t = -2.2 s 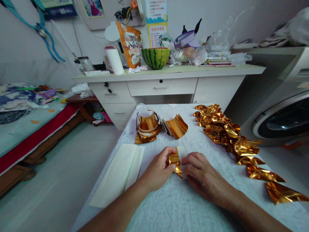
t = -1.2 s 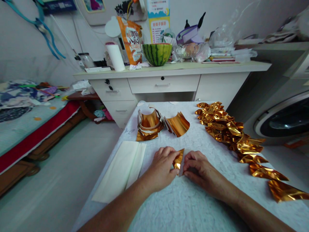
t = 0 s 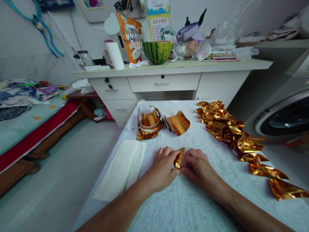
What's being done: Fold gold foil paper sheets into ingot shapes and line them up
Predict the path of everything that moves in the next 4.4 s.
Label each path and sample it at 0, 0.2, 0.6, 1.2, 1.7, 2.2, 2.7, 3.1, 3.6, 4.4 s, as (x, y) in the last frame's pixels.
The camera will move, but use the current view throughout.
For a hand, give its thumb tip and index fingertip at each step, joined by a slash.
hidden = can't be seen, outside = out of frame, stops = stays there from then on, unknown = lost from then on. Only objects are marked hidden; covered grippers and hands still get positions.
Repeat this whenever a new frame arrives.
gold foil paper sheet: (179, 160) (179, 160) (179, 159) (179, 159) (179, 159) (182, 160) (182, 161) (187, 158) (182, 162) (182, 160)
left hand: (179, 170)/(183, 153) (179, 170)/(183, 154) (180, 171)/(183, 154) (180, 171)/(182, 154) (180, 172)/(182, 155) (181, 172)/(183, 154) (180, 173)/(181, 152) (176, 166)/(183, 152) (172, 154)/(178, 154) (175, 161)/(182, 161)
right hand: (183, 167)/(184, 170) (183, 167)/(184, 169) (184, 167)/(184, 169) (185, 168)/(184, 168) (185, 166)/(182, 161) (190, 158)/(185, 148) (190, 155)/(188, 156) (193, 154)/(194, 152) (189, 162)/(191, 165) (194, 174)/(188, 173)

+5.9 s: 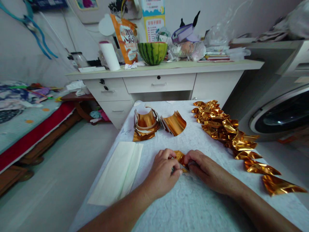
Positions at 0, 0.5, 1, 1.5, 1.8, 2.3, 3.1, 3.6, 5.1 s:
left hand: (180, 171)/(179, 173) (179, 170)/(179, 172) (178, 170)/(179, 172) (177, 169)/(178, 171) (176, 170)/(179, 168) (177, 170)/(181, 169) (175, 169)/(180, 168) (174, 171)/(179, 167) (165, 160)/(171, 151)
right hand: (192, 166)/(186, 168) (191, 166)/(185, 168) (187, 168)/(184, 168) (187, 168)/(184, 167) (187, 168)/(184, 167) (187, 164)/(184, 167) (181, 168)/(183, 167) (192, 170)/(181, 167) (184, 172)/(181, 173)

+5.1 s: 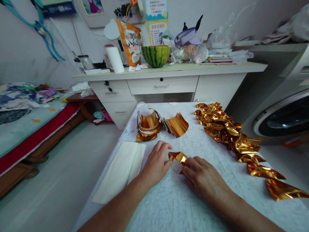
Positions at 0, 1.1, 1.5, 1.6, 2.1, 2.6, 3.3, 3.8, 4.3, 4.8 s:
left hand: (168, 161)/(173, 152) (171, 164)/(176, 161) (172, 167)/(179, 164) (172, 167)/(178, 165) (178, 166)/(177, 168) (179, 168)/(177, 172) (181, 168)/(179, 170) (180, 169)/(182, 172) (178, 168)/(183, 168) (177, 165)/(175, 166)
right hand: (186, 173)/(183, 174) (190, 169)/(189, 173) (191, 168)/(189, 170) (192, 166)/(190, 170) (194, 165)/(189, 166) (191, 164)/(190, 170) (187, 167)/(187, 172) (188, 168)/(185, 171) (190, 166)/(188, 170) (190, 162)/(191, 168)

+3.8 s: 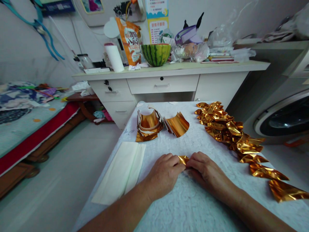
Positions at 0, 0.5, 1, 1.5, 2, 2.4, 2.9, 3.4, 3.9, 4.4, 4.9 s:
left hand: (181, 170)/(182, 173) (179, 168)/(184, 168) (177, 165)/(175, 166) (176, 163)/(173, 166) (174, 163)/(173, 163) (176, 164)/(175, 164) (177, 161)/(178, 168) (175, 163)/(174, 166) (177, 163)/(180, 165) (181, 168)/(180, 165) (175, 164)/(180, 165)
right hand: (188, 169)/(185, 171) (191, 166)/(189, 170) (191, 162)/(191, 169) (192, 161)/(191, 162) (191, 160)/(191, 164) (192, 160)/(190, 162) (191, 159)/(190, 164) (190, 160)/(190, 165) (188, 162)/(185, 167) (185, 164)/(184, 165) (181, 165)/(184, 164)

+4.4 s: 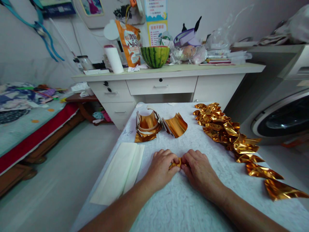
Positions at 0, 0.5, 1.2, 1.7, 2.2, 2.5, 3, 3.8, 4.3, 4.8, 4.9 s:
left hand: (179, 168)/(178, 165) (173, 165)/(178, 165) (170, 166)/(178, 166) (169, 166)/(179, 165) (169, 164)/(179, 166) (179, 168)/(177, 166) (168, 167)/(175, 162) (176, 170)/(176, 163) (176, 166)/(177, 163) (175, 168)/(175, 168) (175, 165)/(176, 168)
right hand: (184, 164)/(183, 165) (179, 165)/(182, 164) (191, 163)/(188, 159) (196, 163)/(188, 159) (198, 161)/(193, 161) (188, 163)/(188, 163) (191, 164)/(188, 163) (189, 169)/(187, 165) (188, 165)/(185, 160) (188, 167)/(189, 168) (188, 167)/(189, 170)

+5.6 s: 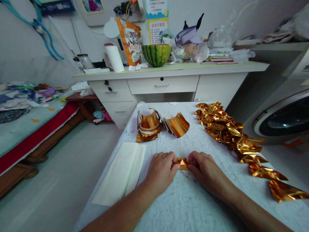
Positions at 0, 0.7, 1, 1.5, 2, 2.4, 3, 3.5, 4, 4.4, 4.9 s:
left hand: (177, 165)/(176, 166) (174, 165)/(176, 167) (171, 166)/(176, 166) (169, 167)/(177, 166) (174, 174)/(177, 166) (175, 171)/(178, 163) (173, 165)/(179, 162) (172, 160)/(178, 162) (173, 164)/(179, 162) (173, 158)/(176, 160) (180, 169)/(182, 161)
right hand: (189, 164)/(190, 165) (180, 166)/(184, 168) (183, 165)/(182, 164) (196, 165)/(189, 161) (198, 170)/(194, 166) (192, 165)/(188, 166) (195, 167)/(190, 165) (194, 168)/(192, 167) (191, 164)/(191, 166) (193, 167)/(194, 172) (198, 163)/(197, 164)

